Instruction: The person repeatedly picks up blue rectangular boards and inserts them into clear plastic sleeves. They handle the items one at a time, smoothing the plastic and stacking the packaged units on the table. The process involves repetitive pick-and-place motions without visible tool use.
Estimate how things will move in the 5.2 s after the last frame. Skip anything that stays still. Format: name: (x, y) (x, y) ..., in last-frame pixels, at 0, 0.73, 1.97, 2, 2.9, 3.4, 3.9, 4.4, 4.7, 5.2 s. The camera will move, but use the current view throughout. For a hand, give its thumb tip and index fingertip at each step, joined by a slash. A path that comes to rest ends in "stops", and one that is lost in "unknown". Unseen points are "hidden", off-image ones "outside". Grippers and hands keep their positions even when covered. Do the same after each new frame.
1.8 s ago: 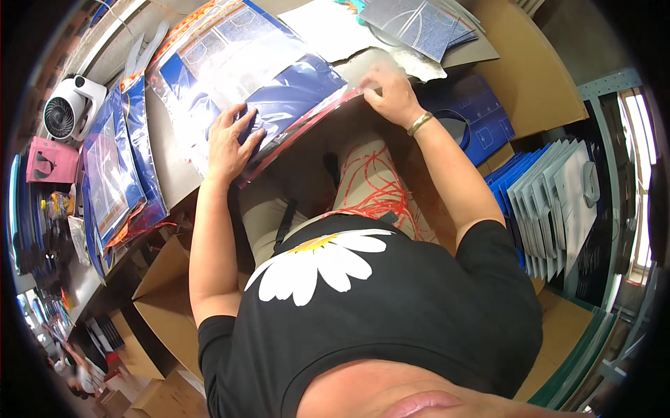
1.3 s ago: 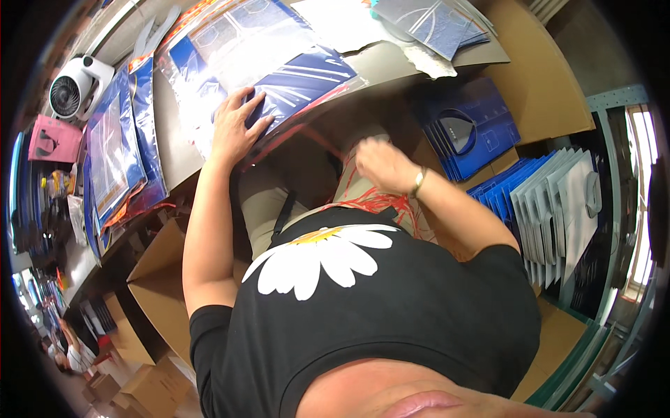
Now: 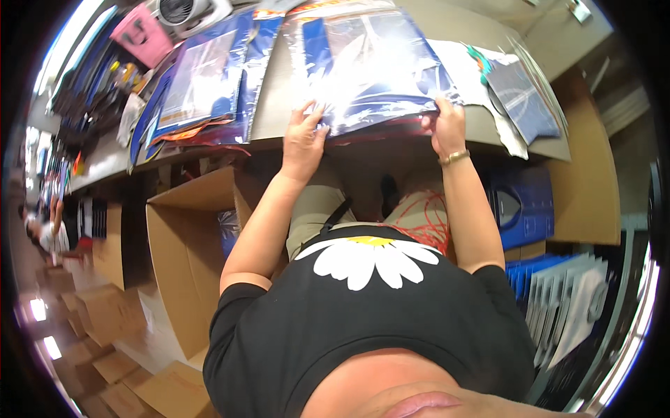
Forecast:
packaged blue bag set: (366, 71) (194, 75) (208, 78) stops
blue board-like folded bag: (521, 207) (521, 207) (468, 229) (472, 233) (483, 141) (549, 139) (505, 147) (585, 167) (573, 167) (460, 143)
thin red peel-off strip: hidden (416, 158) hidden hidden (509, 157) (583, 143) (526, 160) (385, 165) (343, 170) (353, 150)
left hand: (327, 128)/(326, 105) (168, 98)/(173, 88) (437, 190)/(449, 166) (444, 191)/(454, 185) (475, 71)/(495, 52) (381, 134)/(386, 89) (453, 90)/(469, 84) (315, 195)/(319, 184) (348, 189)/(354, 168) (357, 105)/(348, 93)
right hand: (435, 95)/(427, 94) (434, 173)/(439, 162) (524, 275)/(523, 248) (536, 282)/(532, 251) (540, 186)/(538, 177) (598, 199)/(600, 189) (565, 199)/(564, 188) (624, 198)/(624, 179) (575, 146)/(557, 130) (482, 110)/(473, 107)

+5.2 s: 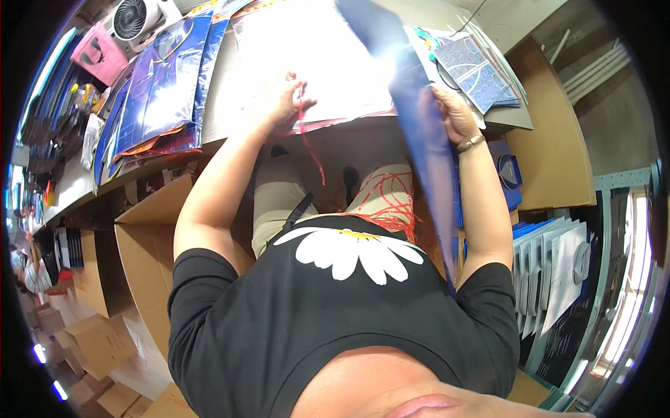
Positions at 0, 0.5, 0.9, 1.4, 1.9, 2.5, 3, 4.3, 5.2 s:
blue board-like folded bag: (419, 125) (495, 147) (386, 130) (357, 171) (364, 131) (343, 88) (345, 87) (342, 148) (339, 118)
clear plastic sleeve: (309, 63) (309, 63) (282, 74) (297, 41) (286, 36) (275, 38) (270, 34) (333, 47) (337, 113)
thin red peel-off strip: (308, 141) (294, 159) (282, 175) hidden hidden hidden hidden hidden hidden
left hand: (308, 96)/(300, 85) (299, 180)/(302, 176) (294, 83)/(292, 65) (286, 73)/(287, 70) (256, 96)/(262, 88) (259, 88)/(240, 65) (270, 89)/(240, 72) (253, 105)/(264, 102) (268, 225)/(267, 207)
right hand: (434, 87)/(426, 85) (469, 105)/(449, 102) (426, 99)/(416, 96) (378, 104)/(381, 106) (400, 84)/(412, 82) (304, 108)/(279, 94) (303, 108)/(293, 88) (402, 84)/(394, 95) (386, 209)/(374, 205)

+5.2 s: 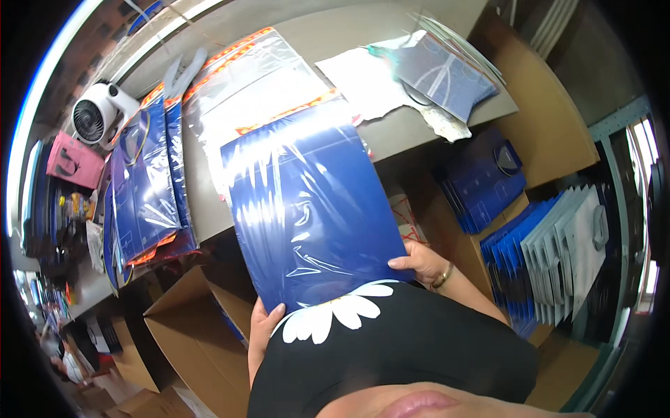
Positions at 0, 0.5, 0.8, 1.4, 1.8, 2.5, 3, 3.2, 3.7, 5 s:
blue board-like folded bag: (309, 209) (304, 148) (302, 148) (302, 148) (302, 148) (302, 148) (302, 148) (302, 148) (302, 148) (270, 170)
clear plastic sleeve: (306, 204) (306, 149) (305, 142) (305, 142) (305, 142) (301, 145) (301, 142) (288, 141) (294, 154) (272, 165)
denim-print folded bag: (440, 76) (438, 66) (435, 72) (442, 72) (363, 136) (376, 226) (363, 235) (384, 203) (264, 107) (261, 130)
thin red peel-off strip: hidden (326, 196) (331, 189) (331, 189) hidden hidden hidden hidden (302, 194) (435, 234)
left hand: (283, 304)/(277, 284) (249, 198)/(244, 182) (255, 198)/(216, 174) (301, 196)/(289, 165) (297, 195)/(288, 165) (286, 159)/(285, 155) (283, 152)/(288, 144) (292, 154)/(293, 149) (292, 166)/(290, 149) (234, 214)/(246, 184)
right hand: (389, 257)/(377, 253) (401, 89)/(418, 70) (406, 91)/(416, 85) (417, 84)/(414, 84) (388, 186)/(413, 161) (438, 245)/(421, 235) (429, 255)/(411, 245) (434, 229)/(417, 226) (344, 162)/(334, 160) (455, 223)/(448, 206)

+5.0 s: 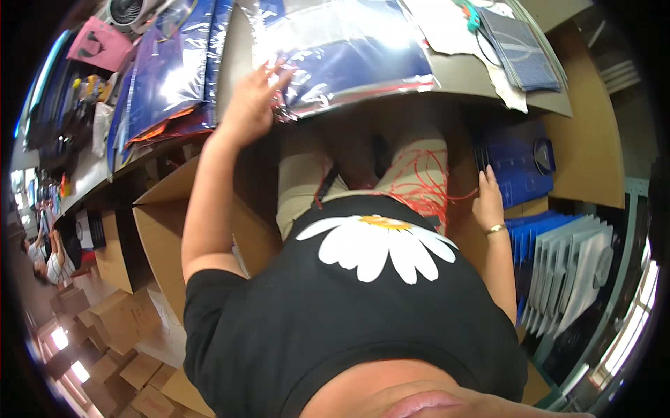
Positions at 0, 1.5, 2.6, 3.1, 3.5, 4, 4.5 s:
blue board-like folded bag: (340, 47) (353, 115) (171, 52) (169, 57) stops
clear plastic sleeve: (340, 47) (347, 115) (171, 52) (170, 61) stops
denim-print folded bag: (330, 21) (319, 106) (169, 51) stops
blue board-like folded bag: (520, 167) (520, 167) (520, 167) (580, 179) (565, 110) (499, 74) (582, 89)
thin red peel-off strip: (461, 196) hidden hidden (551, 184) (533, 165) (422, 127) hidden
left hand: (268, 100)/(293, 70) (189, 82)/(220, 73) (142, 103)/(134, 118) (309, 72)/(307, 75) (503, 78)/(506, 63) (410, 79)/(382, 40) (340, 188)/(346, 178)
right hand: (484, 193)/(483, 174) (485, 48)/(469, 35) (477, 135)/(500, 129) (566, 201)/(565, 203) (600, 258)/(607, 230) (554, 130)/(561, 111) (643, 184)/(640, 159)

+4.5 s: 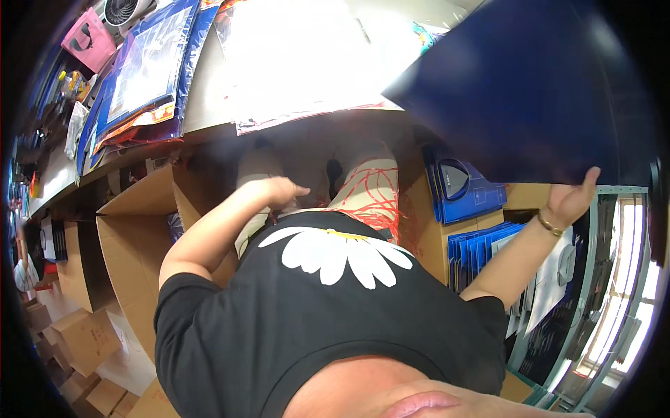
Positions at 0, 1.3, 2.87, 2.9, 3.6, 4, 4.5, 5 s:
blue board-like folded bag: (523, 94) (354, 135) (333, 72) (332, 71) (300, 76) (309, 137) (311, 145) (311, 150)
clear plastic sleeve: (298, 63) (283, 27) (270, 28) (269, 27) (279, 0) (306, 18) (307, 38) (307, 61)
left hand: (295, 205)/(301, 196) (253, 104)/(254, 92) (255, 73)/(221, 57) (259, 73)/(224, 57) (226, 44)/(230, 34) (236, 80)/(247, 76) (211, 77)/(237, 75) (224, 116)/(239, 114)
right hand: (595, 169)/(590, 148) (394, 78)/(396, 84) (270, 80)/(262, 65) (270, 80)/(262, 64) (306, 56)/(331, 26) (380, 64)/(370, 67) (383, 76)/(371, 81) (370, 121)/(373, 135)

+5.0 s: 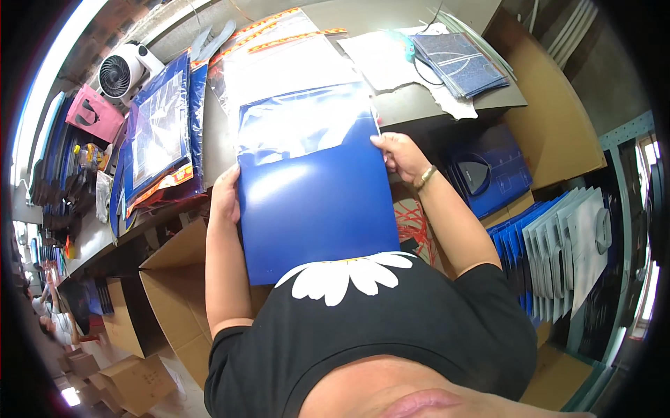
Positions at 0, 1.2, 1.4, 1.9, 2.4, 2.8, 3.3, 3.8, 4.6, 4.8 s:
blue board-like folded bag: (314, 186) (331, 144) (323, 100) (305, 82) stops
clear plastic sleeve: (298, 99) (301, 153) (293, 111) (301, 95) (301, 95) (301, 95) (295, 87) (287, 75) (303, 97) (300, 96)
denim-print folded bag: (459, 63) (459, 63) (459, 57) (453, 62) (424, 75) (368, 114) (366, 186) (364, 149) (277, 82) (277, 82)
thin red peel-off strip: hidden hidden hidden (360, 140) (360, 140) (360, 140) hidden hidden (341, 141) (343, 142)
left hand: (239, 166)/(252, 161) (241, 227)/(241, 204) (237, 153)/(238, 141) (294, 149)/(291, 112) (308, 155)/(303, 126) (304, 146)/(305, 130) (299, 119)/(298, 117) (310, 119)/(312, 114) (305, 151)/(303, 129) (306, 152)/(303, 129)
right hand: (372, 140)/(379, 152) (398, 180)/(399, 186) (451, 79)/(463, 75) (455, 87)/(456, 86) (421, 116)/(424, 117) (404, 149)/(391, 150) (430, 212)/(415, 204) (397, 171)/(395, 184) (388, 120)/(390, 115) (390, 131)/(393, 129)

